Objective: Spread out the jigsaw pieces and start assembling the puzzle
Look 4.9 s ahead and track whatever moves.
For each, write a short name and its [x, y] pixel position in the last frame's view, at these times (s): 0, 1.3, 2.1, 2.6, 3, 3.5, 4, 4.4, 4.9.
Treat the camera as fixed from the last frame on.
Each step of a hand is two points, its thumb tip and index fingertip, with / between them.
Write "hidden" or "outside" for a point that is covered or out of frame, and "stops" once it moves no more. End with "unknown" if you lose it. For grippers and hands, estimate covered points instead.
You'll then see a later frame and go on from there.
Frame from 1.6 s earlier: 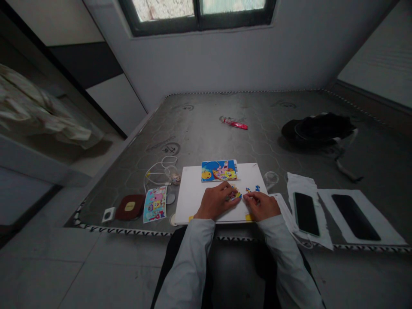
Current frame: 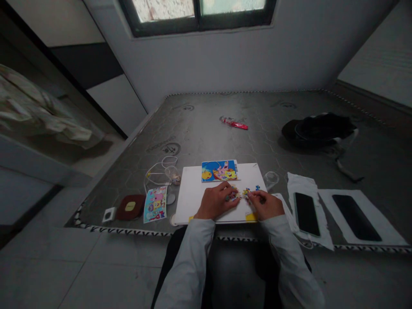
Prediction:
yellow jigsaw piece: [245, 194] [250, 186] stops
blue jigsaw piece: hidden hidden hidden hidden hidden [236, 186] [246, 185] [243, 187] [242, 186]
left hand: [239, 199]/[236, 192] [239, 197]/[236, 192] [236, 193]/[234, 187] [234, 192]/[232, 186] [230, 186]/[230, 185] [234, 184]/[233, 183] [230, 184]/[231, 182] [232, 187]/[233, 185] [237, 196]/[233, 184]
right hand: [249, 192]/[250, 196] [242, 195]/[241, 193] [248, 190]/[249, 191] [247, 190]/[247, 191] [247, 190]/[246, 191] [239, 191]/[240, 191] [248, 188]/[249, 190] [246, 188]/[246, 190] [246, 189]/[245, 189]

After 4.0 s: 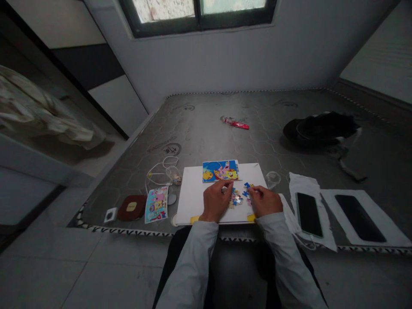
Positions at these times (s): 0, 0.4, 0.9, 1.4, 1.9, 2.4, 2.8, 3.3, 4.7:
blue jigsaw piece: hidden hidden hidden hidden [240, 191] [250, 186] [257, 183] stops
left hand: [231, 185]/[232, 183] [233, 188]/[234, 186] [239, 196]/[235, 184] [234, 195]/[233, 184] [234, 191]/[235, 189] [238, 196]/[240, 192] [238, 194]/[239, 192] [239, 196]/[234, 188] [239, 190]/[238, 189]
right hand: [249, 189]/[250, 191] [248, 189]/[248, 190] [248, 190]/[247, 190] [246, 190]/[246, 190] [244, 190]/[243, 191] [252, 187]/[252, 190] [260, 183]/[260, 186] [254, 187]/[252, 189] [248, 192]/[246, 191]

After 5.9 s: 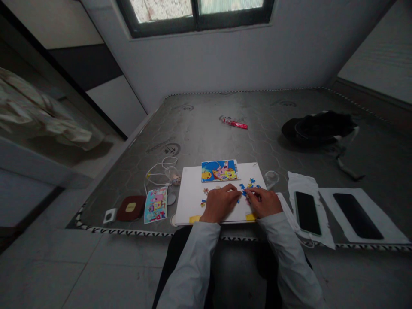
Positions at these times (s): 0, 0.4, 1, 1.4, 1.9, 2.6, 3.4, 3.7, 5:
left hand: [238, 196]/[240, 194] [237, 197]/[237, 194] [236, 209]/[234, 200] [236, 207]/[234, 201] [240, 204]/[235, 201] [233, 200]/[231, 198] [238, 209]/[237, 205] [230, 211]/[228, 204] [235, 203]/[238, 202]
right hand: [247, 191]/[245, 190] [248, 193]/[245, 191] [242, 202]/[241, 201] [242, 204]/[240, 203] [250, 196]/[248, 197] [251, 194]/[250, 195] [249, 208]/[250, 204] [246, 209]/[246, 205] [249, 198]/[247, 200]

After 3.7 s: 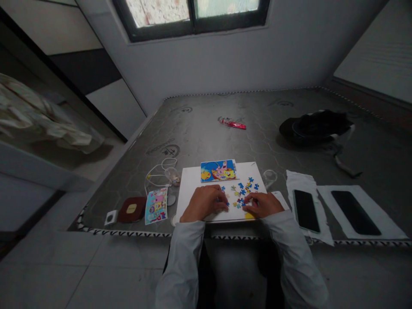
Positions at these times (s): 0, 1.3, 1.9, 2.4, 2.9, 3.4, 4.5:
left hand: [229, 209]/[227, 203] [233, 202]/[237, 201] [226, 197]/[227, 195] [226, 197]/[226, 194] [230, 188]/[228, 189] [224, 191]/[221, 191] [224, 198]/[224, 195]
right hand: [245, 208]/[245, 204] [247, 197]/[246, 199] stops

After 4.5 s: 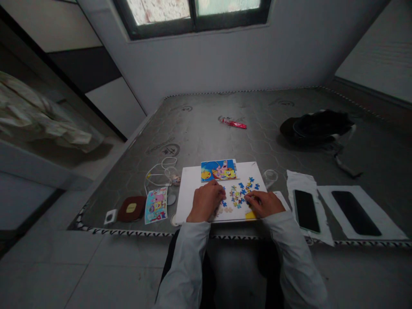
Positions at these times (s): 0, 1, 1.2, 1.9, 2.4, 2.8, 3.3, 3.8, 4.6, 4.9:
left hand: [224, 198]/[224, 195] [224, 188]/[225, 185] [220, 187]/[218, 184] [219, 184]/[218, 184] [232, 190]/[230, 188] [227, 187]/[228, 187] [215, 185]/[215, 183] [213, 194]/[211, 190] [220, 190]/[220, 189] [206, 193]/[203, 191]
right hand: [247, 197]/[245, 199] [247, 197]/[245, 199] [247, 197]/[245, 199] [247, 197]/[245, 199] [246, 197]/[245, 199] [239, 197]/[235, 188] [240, 196]/[236, 189] [241, 195]/[238, 193] stops

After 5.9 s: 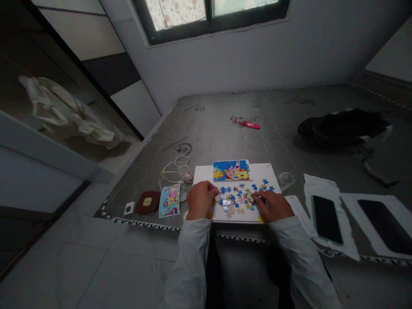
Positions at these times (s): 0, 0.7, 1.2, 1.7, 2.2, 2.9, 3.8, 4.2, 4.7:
left hand: [217, 191]/[214, 191] [209, 190]/[208, 190] [213, 187]/[208, 190] [220, 190]/[217, 188] [220, 186]/[216, 186] [226, 187]/[218, 186] [214, 194]/[207, 196] [210, 194]/[205, 196] [202, 192]/[196, 196]

